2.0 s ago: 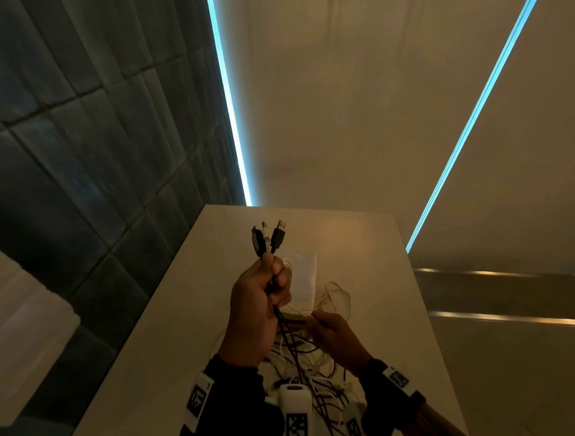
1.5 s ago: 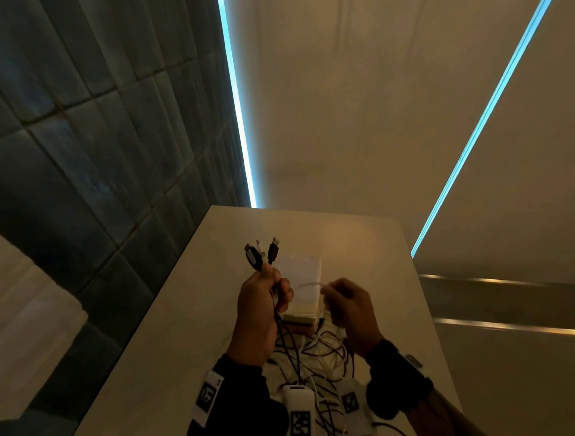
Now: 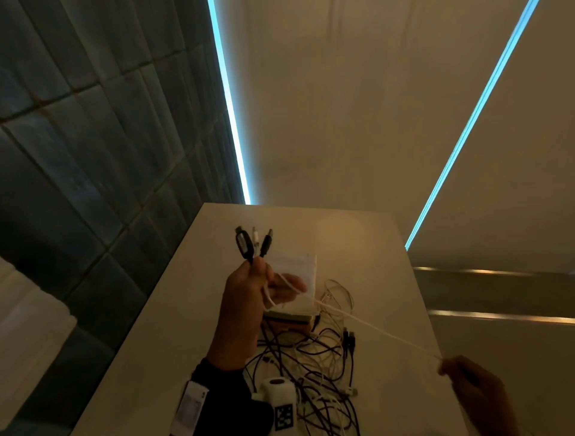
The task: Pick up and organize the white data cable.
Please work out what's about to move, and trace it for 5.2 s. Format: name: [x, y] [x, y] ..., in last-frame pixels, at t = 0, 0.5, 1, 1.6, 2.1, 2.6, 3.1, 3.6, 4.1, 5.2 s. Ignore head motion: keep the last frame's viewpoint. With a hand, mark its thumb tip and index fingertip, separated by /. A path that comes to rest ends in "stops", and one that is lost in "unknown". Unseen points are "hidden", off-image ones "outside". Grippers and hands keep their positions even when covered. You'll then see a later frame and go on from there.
bunch of black and white cables: [267, 304] [306, 310] [331, 306] [361, 309] [335, 314] [311, 318] [288, 322] [289, 313] [295, 311] [273, 310]
white data cable: [332, 310] [332, 310] [332, 310] [332, 310] [332, 310] [332, 310] [332, 310] [306, 291] [304, 286] [308, 276]
right hand: [449, 371]/[443, 381] [551, 337]/[551, 339] [376, 330]/[375, 348] [378, 333]/[350, 348] unknown

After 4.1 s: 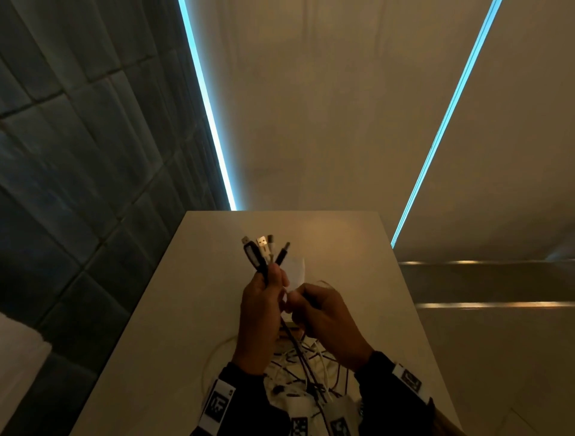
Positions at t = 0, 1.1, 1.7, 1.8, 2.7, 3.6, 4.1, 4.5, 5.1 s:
bunch of black and white cables: [282, 322] [260, 322] [258, 322] [257, 323] [263, 319] [248, 322] [259, 314] [249, 316] [243, 321]
white data cable: [289, 297] [292, 285] [291, 325] [293, 328] [277, 310] [290, 330] [266, 303] [273, 312] [282, 324]
left hand: [274, 265]/[287, 289] [251, 270]/[262, 287] [241, 259]/[251, 275] [241, 260]/[251, 276] [253, 263]/[263, 277] [232, 259]/[243, 276] [239, 257]/[252, 273] [231, 255]/[239, 273] [230, 256]/[240, 274]
right hand: [291, 293]/[289, 312] [299, 290]/[300, 305] [298, 329]/[303, 345] [303, 336]/[308, 351] [286, 313]/[287, 323] [310, 340]/[310, 351] [279, 305]/[274, 311] [293, 325]/[296, 338] [306, 342]/[310, 357]

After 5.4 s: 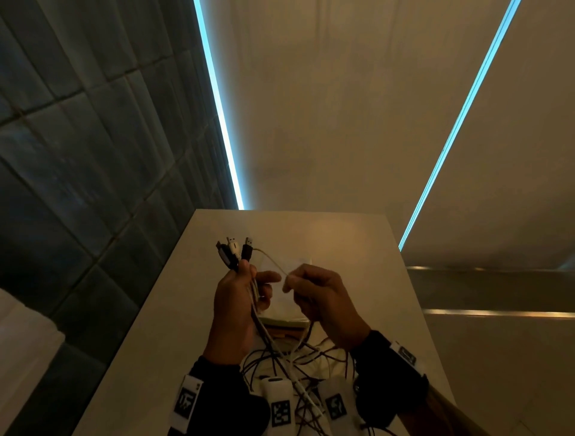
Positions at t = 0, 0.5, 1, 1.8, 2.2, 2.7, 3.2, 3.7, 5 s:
bunch of black and white cables: [257, 319] [257, 310] [243, 317] [251, 309] [245, 313] [243, 324] [252, 316] [238, 315] [248, 312]
white data cable: [283, 272] [273, 302] [265, 314] [267, 286] [265, 288] [256, 293] [269, 282] [253, 282] [261, 275]
left hand: [245, 260]/[257, 274] [238, 251]/[247, 269] [228, 257]/[238, 274] [228, 252]/[236, 268] [227, 254]/[236, 271] [228, 263]/[239, 280] [233, 257]/[244, 272] [217, 255]/[226, 272] [225, 253]/[235, 271]
right hand: [290, 281]/[290, 294] [294, 326]/[300, 345] [306, 350]/[309, 368] [285, 320]/[283, 331] [289, 333]/[289, 350] [294, 318]/[300, 330] [270, 324]/[275, 329] [293, 335]/[295, 350] [278, 316]/[278, 330]

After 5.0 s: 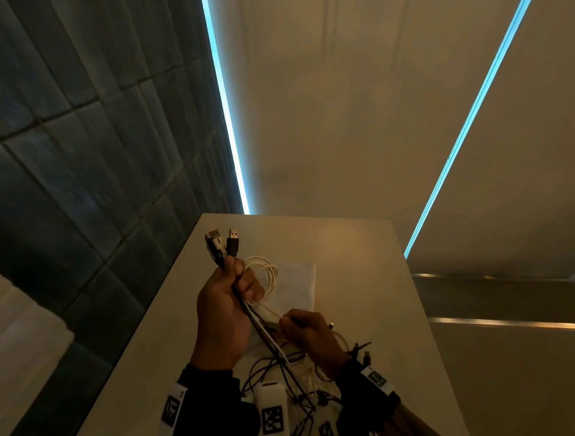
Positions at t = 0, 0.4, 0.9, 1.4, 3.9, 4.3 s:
bunch of black and white cables: [252, 315] [240, 317] [255, 315] [257, 313] [284, 314] [300, 315]
white data cable: [265, 279] [253, 284] [264, 286] [273, 277] [307, 318] [333, 312]
left hand: [230, 256]/[240, 273] [223, 261]/[231, 278] [237, 261]/[252, 274] [235, 253]/[243, 270] [272, 254]/[277, 270] [299, 259]/[307, 279]
right hand: [281, 320]/[281, 333] [291, 327]/[295, 342] [273, 274]/[270, 286] [292, 319]/[295, 332] [471, 350]/[466, 341] [356, 319]/[348, 327]

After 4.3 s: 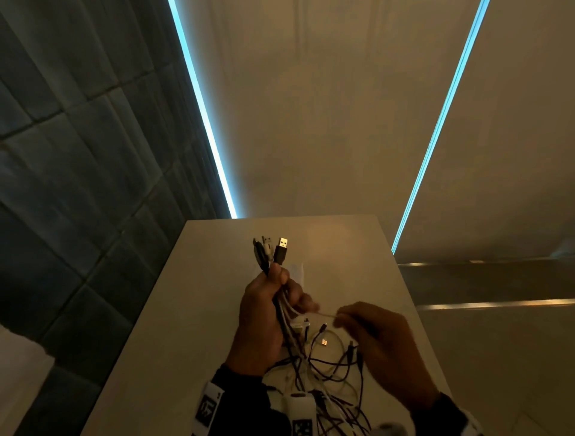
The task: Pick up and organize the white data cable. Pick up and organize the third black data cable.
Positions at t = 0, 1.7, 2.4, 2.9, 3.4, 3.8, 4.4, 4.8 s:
bunch of black and white cables: [283, 319] [271, 315] [282, 326] [290, 326] [258, 325] [243, 321] [261, 317] [252, 325]
white data cable: [316, 314] [294, 329] [296, 345] hidden hidden hidden hidden hidden
black data cable: [360, 364] [360, 364] [369, 328] [295, 304] [277, 322] [271, 324] [270, 308] [274, 322]
left hand: [279, 263]/[289, 283] [243, 254]/[266, 260] [280, 270]/[289, 279] [285, 264]/[298, 279] [237, 262]/[250, 285] [214, 258]/[230, 275] [244, 259]/[256, 280] [236, 259]/[247, 279]
right hand: [338, 319]/[332, 327] [401, 374]/[415, 394] [367, 307]/[366, 311] [302, 298]/[295, 317] [288, 323]/[290, 338] [295, 335]/[301, 353] [275, 307]/[275, 320] [281, 326]/[282, 337]

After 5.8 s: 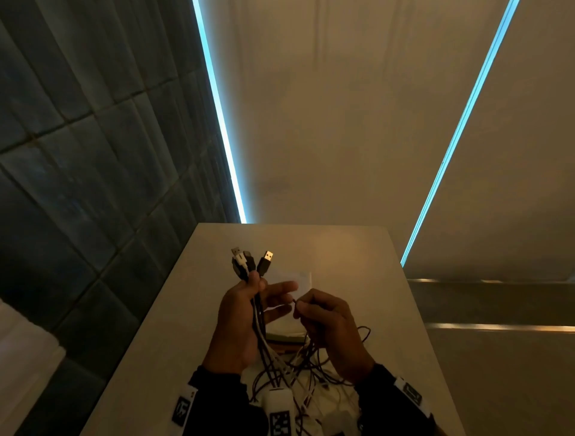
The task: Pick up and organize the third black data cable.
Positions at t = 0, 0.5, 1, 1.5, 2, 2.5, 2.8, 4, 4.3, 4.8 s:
bunch of black and white cables: [260, 331] [263, 327] [246, 331] [239, 339] [247, 332] [234, 330] [220, 335] [231, 333] [223, 338] [243, 330]
black data cable: [295, 302] [280, 324] [270, 330] [284, 305] [264, 303] [250, 309] [239, 326] [251, 301] [239, 315] [253, 297]
left hand: [257, 271]/[269, 290] [248, 260]/[257, 280] [236, 266]/[244, 288] [237, 275]/[247, 293] [231, 266]/[237, 282] [219, 263]/[228, 285] [207, 268]/[219, 288] [212, 265]/[224, 289] [208, 276]/[218, 293] [219, 271]/[227, 286]
right hand: [298, 304]/[299, 316] [284, 328]/[288, 349] [276, 333]/[280, 353] [305, 317]/[303, 334] [280, 330]/[285, 351] [279, 344]/[283, 363] [293, 342]/[292, 357] [286, 343]/[287, 356] [296, 323]/[295, 336] [261, 323]/[263, 336]

